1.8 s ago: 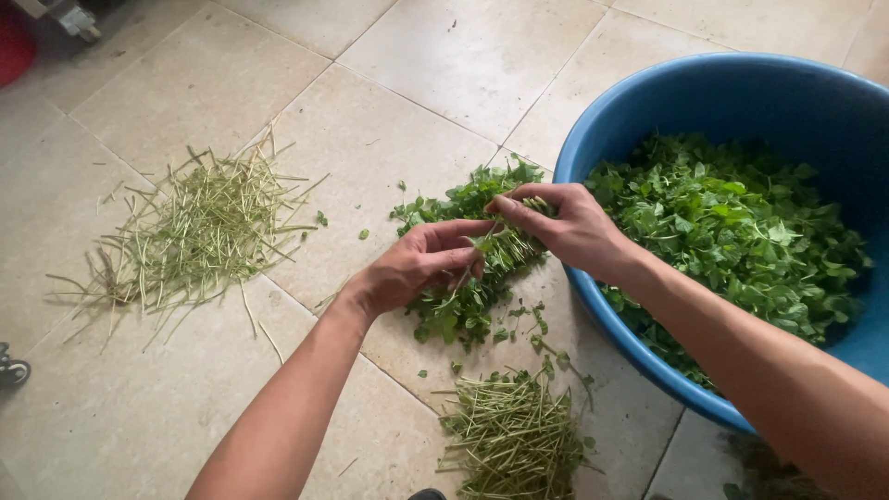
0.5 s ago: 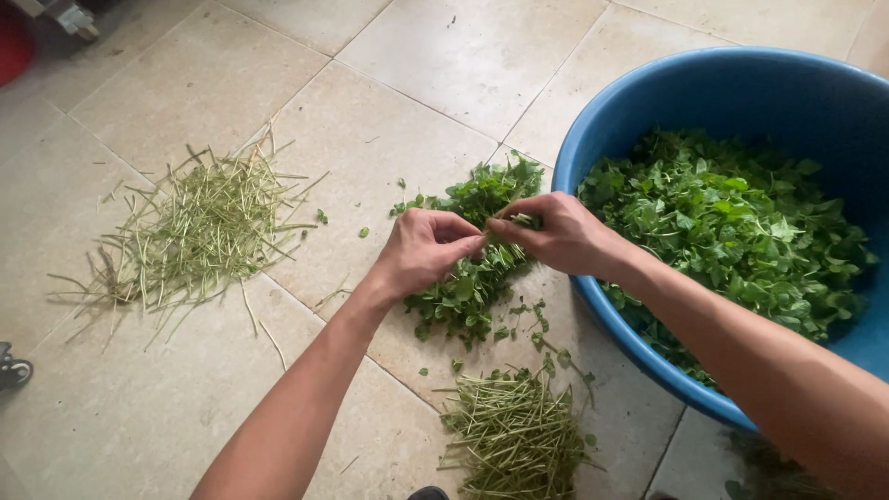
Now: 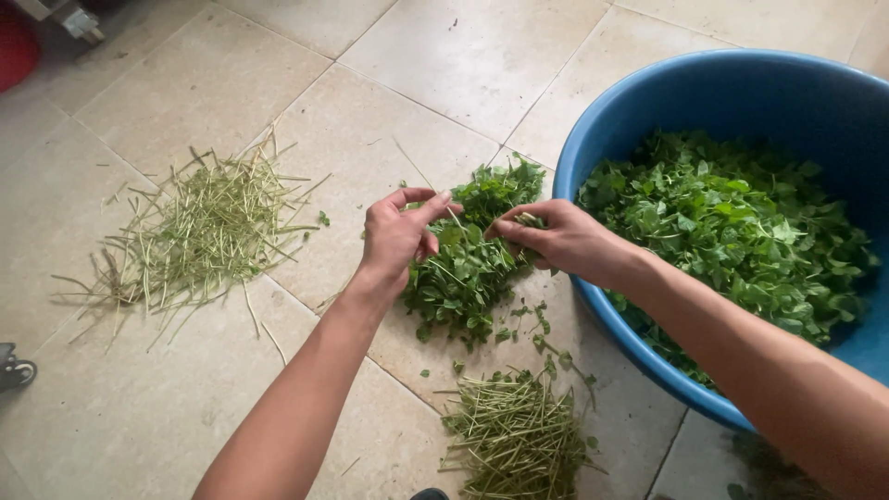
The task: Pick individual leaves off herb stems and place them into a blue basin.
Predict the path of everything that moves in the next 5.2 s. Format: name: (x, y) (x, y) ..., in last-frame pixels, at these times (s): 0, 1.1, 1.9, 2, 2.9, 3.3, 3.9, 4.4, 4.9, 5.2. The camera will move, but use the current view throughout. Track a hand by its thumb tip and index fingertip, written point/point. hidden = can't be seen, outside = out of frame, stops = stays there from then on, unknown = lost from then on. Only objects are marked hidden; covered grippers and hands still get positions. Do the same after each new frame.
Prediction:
handful of plucked herb leaves: (529, 222) (518, 219) (549, 234) (544, 240) (540, 220) (554, 223) (541, 223) (524, 225) (546, 239) (556, 243)
thin-stemmed herb sprig: (457, 221) (449, 195) hidden hidden hidden hidden hidden hidden hidden hidden
thin-stemmed herb sprig: hidden hidden hidden hidden (496, 252) (457, 240) (443, 201) (467, 207) (408, 217) hidden
left hand: (444, 194)/(435, 198) (467, 198)/(459, 200) (426, 258)/(423, 263) (449, 275)/(443, 284) (501, 255)/(508, 244) (456, 227)/(452, 224) (437, 185)/(429, 189) (470, 203)/(465, 201) (411, 209)/(405, 204) (330, 205)/(311, 203)
right hand: (497, 228)/(491, 241) (487, 223)/(484, 217) (514, 216)/(512, 230) (508, 221)/(506, 237) (488, 220)/(489, 215) (521, 218)/(524, 239) (512, 233)/(511, 236) (492, 228)/(483, 231) (515, 219)/(509, 235) (525, 218)/(520, 233)

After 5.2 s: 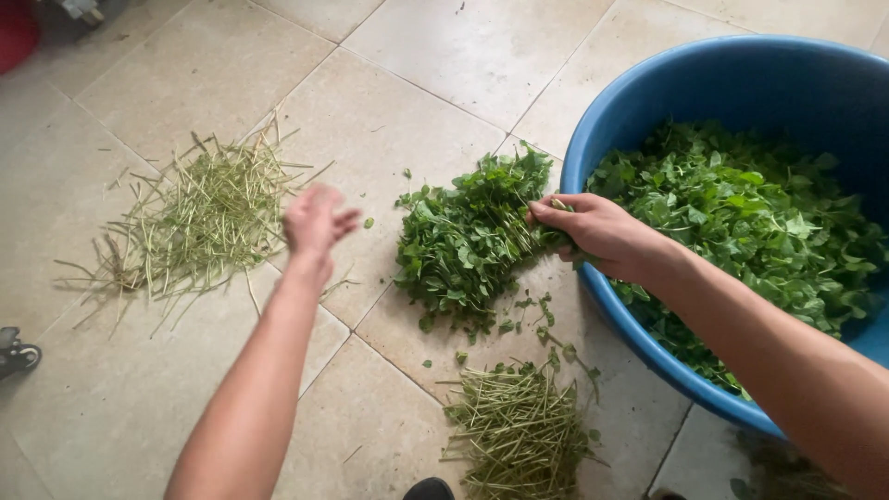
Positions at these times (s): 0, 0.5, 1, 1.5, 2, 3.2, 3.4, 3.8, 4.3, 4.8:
handful of plucked herb leaves: (564, 233) (559, 238) (560, 239) (551, 199) (555, 230) (525, 217) (531, 208) (531, 212) (552, 196) (529, 206)
thin-stemmed herb sprig: hidden hidden (432, 219) (487, 233) (496, 222) (483, 205) (489, 209) (485, 203) (466, 192) (448, 162)
left hand: (333, 191)/(314, 189) (432, 280)/(441, 284) (437, 223)/(447, 205) (480, 234)/(492, 215) (496, 222)/(503, 214) (484, 194)/(475, 194) (486, 188)/(476, 189) (486, 189)/(473, 190) (451, 167)/(444, 176) (414, 148)/(413, 166)
right hand: (532, 207)/(527, 223) (527, 215)/(522, 230) (525, 207)/(522, 229) (497, 195)/(506, 191) (520, 175)/(504, 202) (498, 221)/(488, 224) (498, 207)/(494, 218) (494, 215)/(489, 219) (509, 191)/(509, 205) (490, 201)/(489, 172)

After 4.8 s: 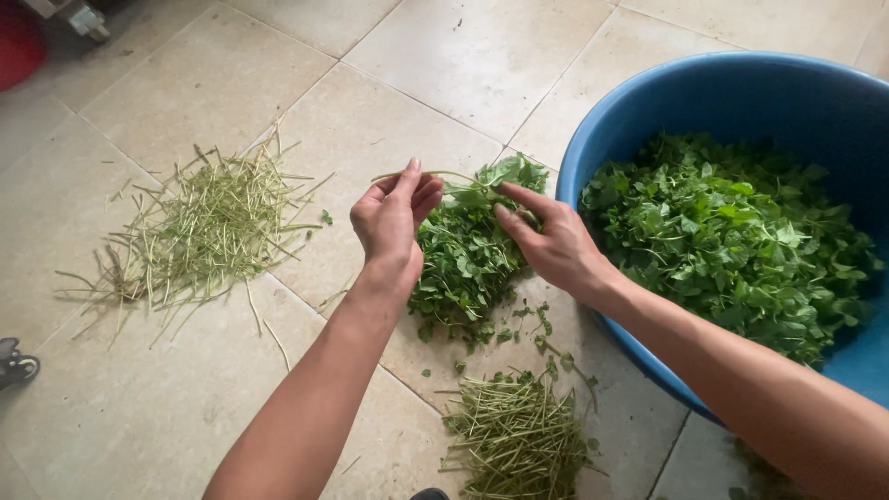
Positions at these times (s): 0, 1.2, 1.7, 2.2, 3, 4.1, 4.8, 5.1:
handful of plucked herb leaves: (526, 218) (528, 219) (543, 217) (550, 241) (559, 263) (551, 262) (536, 263) (557, 251)
thin-stemmed herb sprig: (447, 175) (462, 187) (429, 200) hidden hidden hidden hidden hidden
small herb sprig: hidden hidden hidden hidden (462, 321) (483, 271) (492, 227) hidden
left hand: (415, 161)/(413, 179) (455, 173)/(455, 180) (431, 193)/(431, 195) (444, 322)/(449, 317) (454, 330)/(453, 327) (484, 254)/(485, 248) (487, 220)/(479, 218) (496, 308)/(497, 303)
right hand: (488, 213)/(487, 185) (502, 213)/(496, 202) (509, 219)/(511, 226) (539, 199)/(529, 211) (515, 229)/(523, 246) (514, 247)/(513, 258) (497, 234)/(499, 249) (525, 203)/(523, 223)

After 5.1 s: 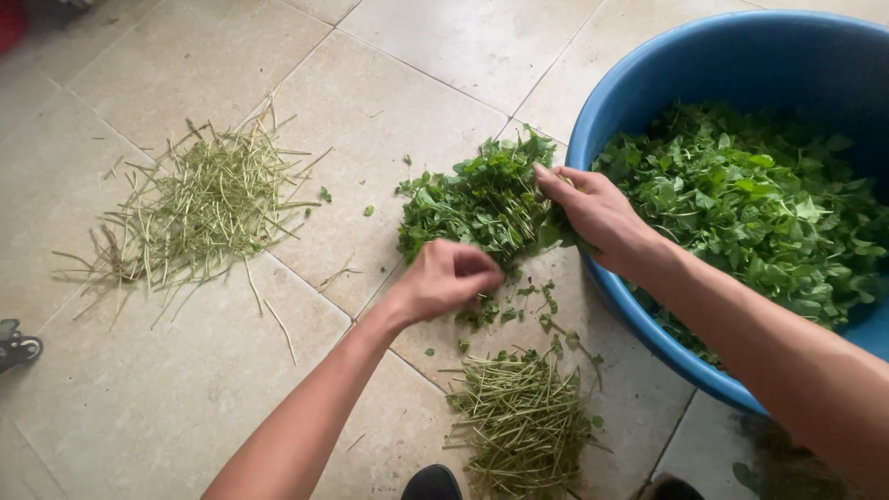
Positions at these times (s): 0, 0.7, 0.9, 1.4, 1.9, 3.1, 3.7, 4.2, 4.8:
handful of plucked herb leaves: (563, 225) (570, 237) (573, 240) (552, 231) (555, 231) (537, 238) (571, 226) (539, 243) (535, 227)
thin-stemmed herb sprig: hidden hidden (451, 251) (489, 215) (487, 221) (497, 225) (454, 201) (468, 188) (478, 180)
left hand: (499, 285)/(499, 280) (434, 272)/(442, 274) (436, 254)/(445, 256) (480, 226)/(478, 212) (474, 227)/(478, 221) (493, 231)/(499, 222) (453, 206)/(446, 199) (454, 168)/(446, 171) (475, 171)/(471, 172)
right hand: (530, 174)/(527, 196) (526, 205)/(514, 209) (528, 211)/(516, 209) (506, 191)/(502, 197) (518, 209)/(528, 229) (497, 211)/(494, 207) (532, 198)/(534, 227) (505, 222)/(499, 229) (502, 198)/(496, 188)

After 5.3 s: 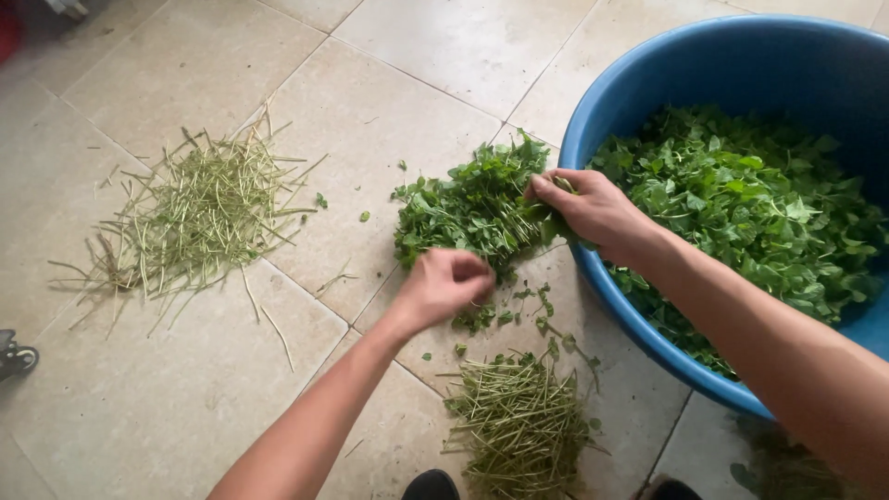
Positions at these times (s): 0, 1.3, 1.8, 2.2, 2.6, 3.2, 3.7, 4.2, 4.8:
handful of plucked herb leaves: (557, 219) (562, 229) (580, 223) (567, 200) (555, 225) (531, 233) (541, 244) (545, 218) (541, 232)
thin-stemmed herb sprig: hidden hidden (431, 200) (483, 222) (487, 209) (496, 226) (506, 219) (465, 205) (460, 183)
left hand: (489, 290)/(490, 281) (429, 265)/(434, 268) (430, 206)/(438, 192) (478, 218)/(486, 207) (476, 215)/(483, 209) (491, 226)/(493, 219) (512, 200)/(518, 200) (429, 160)/(437, 170) (417, 144)/(430, 154)
right hand: (523, 184)/(516, 195) (524, 197)/(522, 205) (527, 193)/(522, 197) (513, 168)/(509, 159) (519, 202)/(518, 209) (493, 211)/(493, 223) (507, 235)/(505, 242) (517, 177)/(516, 190) (505, 212)/(504, 209)

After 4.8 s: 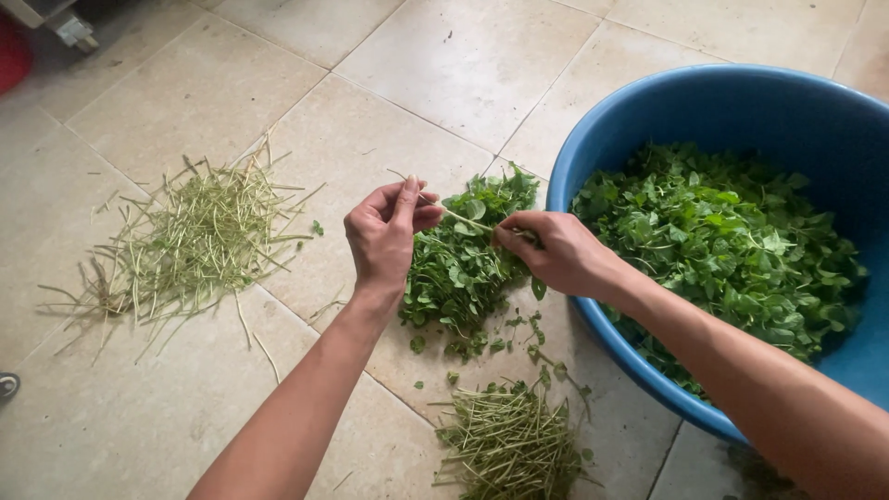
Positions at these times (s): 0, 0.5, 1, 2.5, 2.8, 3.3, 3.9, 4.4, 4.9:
handful of plucked herb leaves: (529, 261) (516, 253) (515, 248) (541, 234) (532, 241) (546, 257) (524, 272) (527, 245) (520, 256)
thin-stemmed herb sprig: (451, 214) (461, 211) (461, 232) hidden hidden hidden hidden hidden hidden
thin-stemmed herb sprig: hidden hidden hidden (462, 239) (484, 257) (466, 238) (450, 217) (459, 214) (466, 219)
left hand: (411, 177)/(424, 186) (441, 188)/(451, 195) (447, 220)/(457, 221) (448, 254)/(450, 244) (484, 252)/(488, 244) (457, 240)/(463, 240) (437, 199)/(436, 203) (456, 204)/(452, 204) (476, 214)/(471, 214)
right hand: (495, 241)/(493, 238) (485, 227)/(479, 219) (493, 230)/(492, 230) (483, 220)/(481, 206) (487, 219)/(483, 222) (508, 252)/(511, 254) (489, 256)/(485, 256) (493, 216)/(489, 213) (493, 228)/(492, 226)

